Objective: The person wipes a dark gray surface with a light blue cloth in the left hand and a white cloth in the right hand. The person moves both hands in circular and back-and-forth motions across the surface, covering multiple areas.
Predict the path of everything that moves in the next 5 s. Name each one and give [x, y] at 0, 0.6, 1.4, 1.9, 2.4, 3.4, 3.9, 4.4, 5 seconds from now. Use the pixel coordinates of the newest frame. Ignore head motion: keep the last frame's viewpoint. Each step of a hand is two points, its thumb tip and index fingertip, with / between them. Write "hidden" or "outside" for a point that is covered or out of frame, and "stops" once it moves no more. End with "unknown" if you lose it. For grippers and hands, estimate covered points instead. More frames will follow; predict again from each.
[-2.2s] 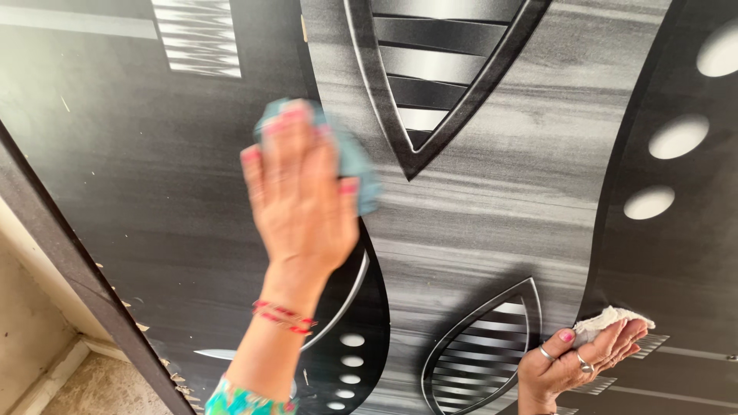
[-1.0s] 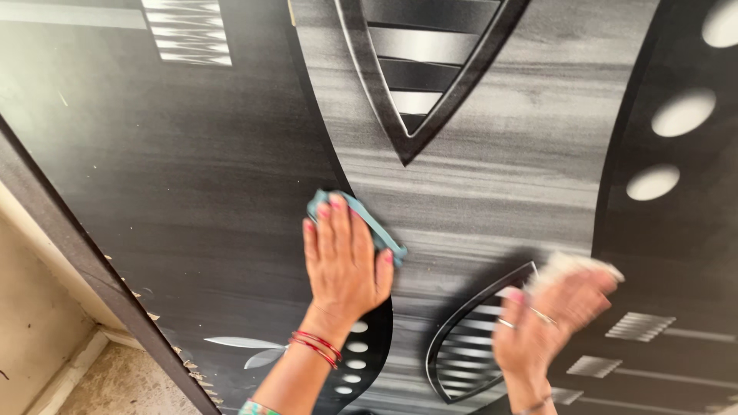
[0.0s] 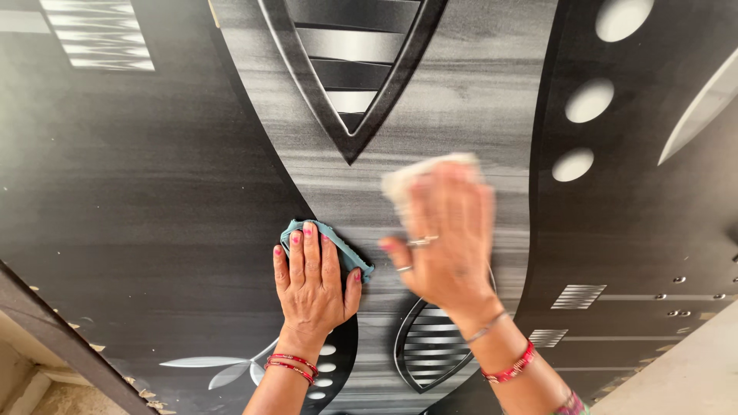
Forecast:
light blue cloth: [327, 246] [325, 246] [324, 262] [332, 309] [510, 286] [265, 322] [271, 316] [334, 277] [378, 272]
white cloth: [431, 184] [591, 201] [586, 287] [464, 276] [586, 301] [239, 187] [270, 268] [375, 186] [548, 117]
left hand: [354, 268]/[325, 233] [354, 268]/[322, 235] [356, 280]/[317, 251] [364, 325]/[324, 301] [505, 316]/[520, 282] [296, 332]/[251, 313] [308, 328]/[258, 309] [370, 298]/[326, 266] [413, 294]/[383, 261]
right hand: [383, 241]/[417, 177] [524, 220]/[597, 194] [534, 289]/[605, 288] [417, 303]/[456, 268] [533, 307]/[602, 300] [256, 254]/[226, 196] [289, 303]/[244, 263] [380, 246]/[362, 193] [494, 195]/[531, 115]

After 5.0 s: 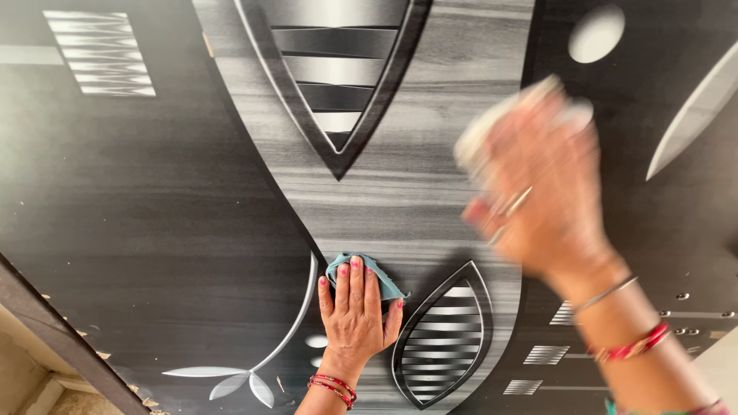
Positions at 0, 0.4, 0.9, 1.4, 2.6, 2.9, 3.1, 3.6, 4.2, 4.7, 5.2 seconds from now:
light blue cloth: [364, 276] [366, 277] [367, 280] [342, 298] [279, 319] [383, 313] [327, 301] [279, 260] [306, 269] [302, 100] [438, 209]
white cloth: [510, 129] [479, 180] [608, 288] [454, 262] [502, 301] [497, 298] [496, 298] [498, 299] [497, 304] stops
left hand: [399, 297]/[369, 265] [398, 299]/[370, 267] [399, 302]/[371, 269] [372, 318]/[342, 289] [314, 332]/[275, 310] [417, 345]/[391, 310] [368, 319]/[331, 296] [324, 283]/[282, 244] [328, 312]/[336, 267] [355, 166]/[336, 92] [424, 268]/[459, 217]
right hand: [465, 202]/[493, 127] [464, 243]/[469, 187] [551, 294]/[625, 284] [420, 295]/[447, 257] [420, 320]/[499, 292] [418, 322]/[492, 290] [419, 323]/[490, 292] [422, 325]/[492, 294] [424, 330]/[493, 298] [423, 334]/[491, 301] [425, 340]/[488, 303]

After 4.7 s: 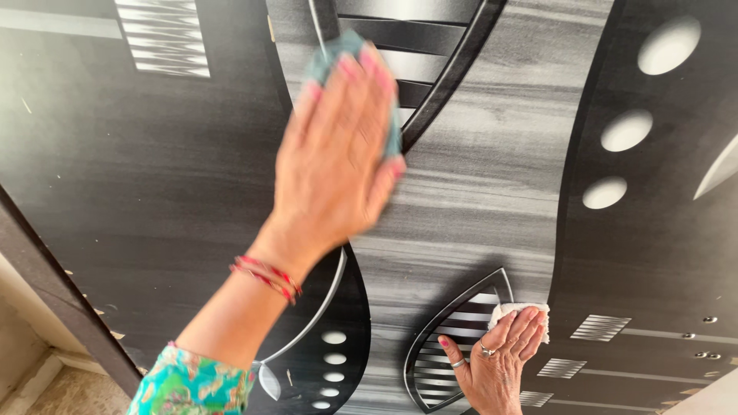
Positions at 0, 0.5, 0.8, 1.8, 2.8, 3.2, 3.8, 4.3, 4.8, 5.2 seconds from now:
light blue cloth: [354, 92] [473, 214] [464, 143] [479, 217] [505, 197] [542, 244] [348, 99] [342, 91] [667, 208] [634, 263]
white cloth: [520, 319] [518, 318] [472, 285] [651, 147] outside [645, 296] [481, 103] [461, 94] outside [690, 286]
left hand: [399, 163]/[390, 86] [453, 272]/[496, 224] [480, 209]/[503, 135] [477, 269]/[515, 219] [512, 252]/[544, 197] [519, 293]/[572, 255] [398, 154]/[380, 69] [407, 146]/[373, 68] [649, 265]/[702, 217] [592, 308]/[656, 283]
right hand: [441, 339]/[515, 311] [442, 344]/[510, 313] [425, 330]/[451, 283] [590, 216]/[628, 151] outside [573, 310]/[644, 286] [404, 173]/[448, 97] [427, 163]/[423, 90] [670, 249]/outside [619, 297]/[689, 283]

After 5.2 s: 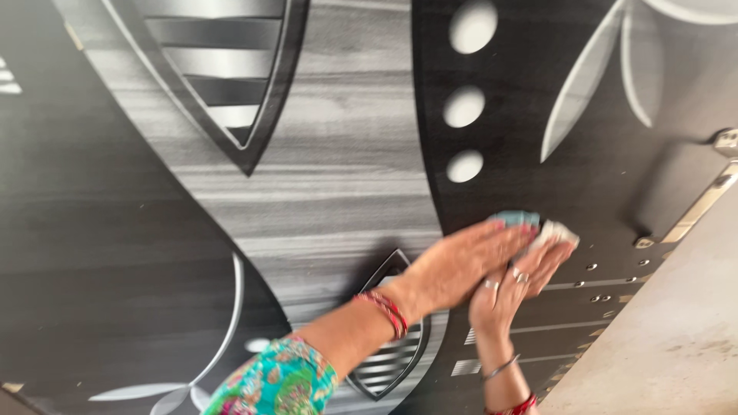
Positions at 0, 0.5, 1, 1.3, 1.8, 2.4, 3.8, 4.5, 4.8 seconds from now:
light blue cloth: [512, 228] [278, 101] [127, 247] [313, 203] [451, 245] [139, 313] [235, 138] [196, 319] [198, 253]
white cloth: [553, 240] [389, 78] [184, 220] [385, 185] [503, 256] [191, 289] [438, 230] [221, 288] [263, 195]
left hand: [487, 275]/[529, 242] [335, 158]/[310, 70] [228, 255]/[137, 225] [360, 246]/[331, 188] [445, 275]/[469, 234] [226, 317]/[158, 296] [321, 207]/[255, 100] [256, 348]/[190, 299] [277, 278]/[199, 226]
right hand: [504, 261]/[553, 238] [334, 134]/[368, 62] [186, 270]/[149, 222] [359, 236]/[364, 182] [456, 286]/[510, 251] [205, 331]/[163, 297] [388, 261]/[433, 213] [224, 347]/[176, 307] [270, 261]/[225, 219]

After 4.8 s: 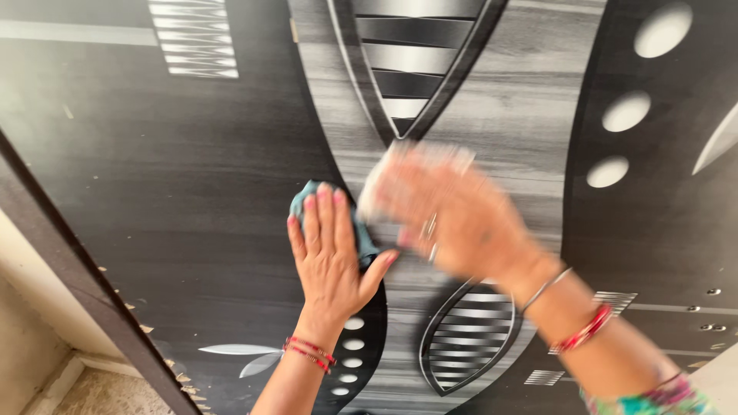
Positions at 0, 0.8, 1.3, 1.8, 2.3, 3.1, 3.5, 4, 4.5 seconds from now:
light blue cloth: [332, 219] [363, 199] [363, 200] [362, 199] [365, 201] [366, 202] [364, 201] [364, 211] [502, 241]
white cloth: [409, 175] [529, 145] [526, 246] [725, 78] [591, 281] [607, 303] [478, 228] outside [646, 216]
left hand: [395, 252]/[336, 196] [427, 228]/[369, 177] [425, 225]/[369, 178] [422, 223]/[367, 178] [424, 224]/[371, 179] [422, 229]/[374, 183] [417, 226]/[372, 182] [418, 233]/[373, 189] [544, 317]/[520, 229]
right hand: [403, 235]/[377, 192] [503, 202]/[496, 159] [498, 293]/[494, 255] [679, 125]/[734, 59] [536, 291]/[591, 274] [554, 302]/[621, 300] [441, 270]/[460, 227] [657, 167]/outside [580, 234]/[649, 207]

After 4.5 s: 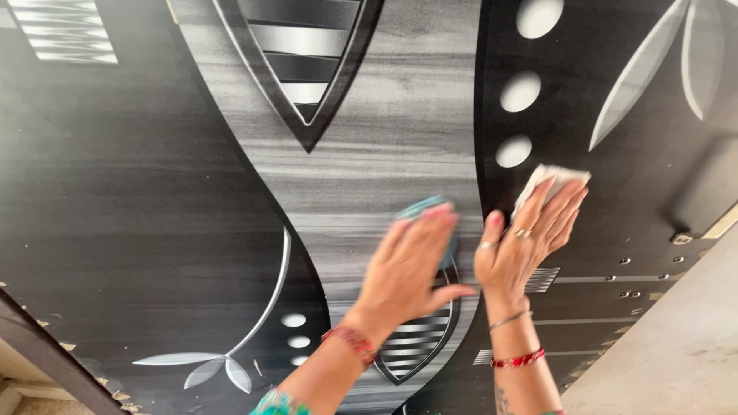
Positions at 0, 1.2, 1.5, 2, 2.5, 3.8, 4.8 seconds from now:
light blue cloth: [429, 225] [376, 120] [465, 107] [197, 222] [257, 143] [404, 236] [345, 182]
white cloth: [551, 188] [570, 177] [566, 179] [555, 183] [562, 184] [558, 179] [434, 229]
left hand: [472, 293]/[444, 211] [451, 201]/[397, 91] [490, 195]/[492, 81] [279, 261]/[201, 195] [318, 232]/[275, 125] [387, 297]/[431, 233] [375, 253]/[376, 170]
right hand: [497, 211]/[553, 180] [523, 199]/[579, 168] [520, 199]/[574, 168] [515, 201]/[564, 171] [521, 202]/[568, 174] [507, 206]/[563, 171] [414, 283]/[405, 236]

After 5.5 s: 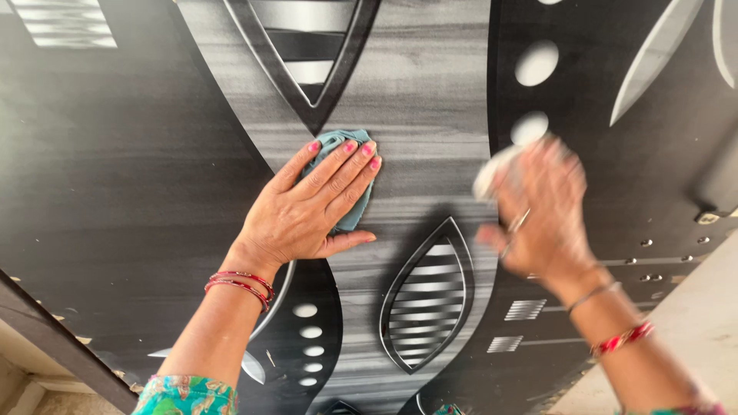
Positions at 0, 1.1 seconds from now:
white cloth: [511, 171] [419, 246]
left hand: [381, 236]/[379, 158] [375, 212]/[374, 157]
right hand: [478, 234]/[494, 170] [379, 288]/[409, 246]

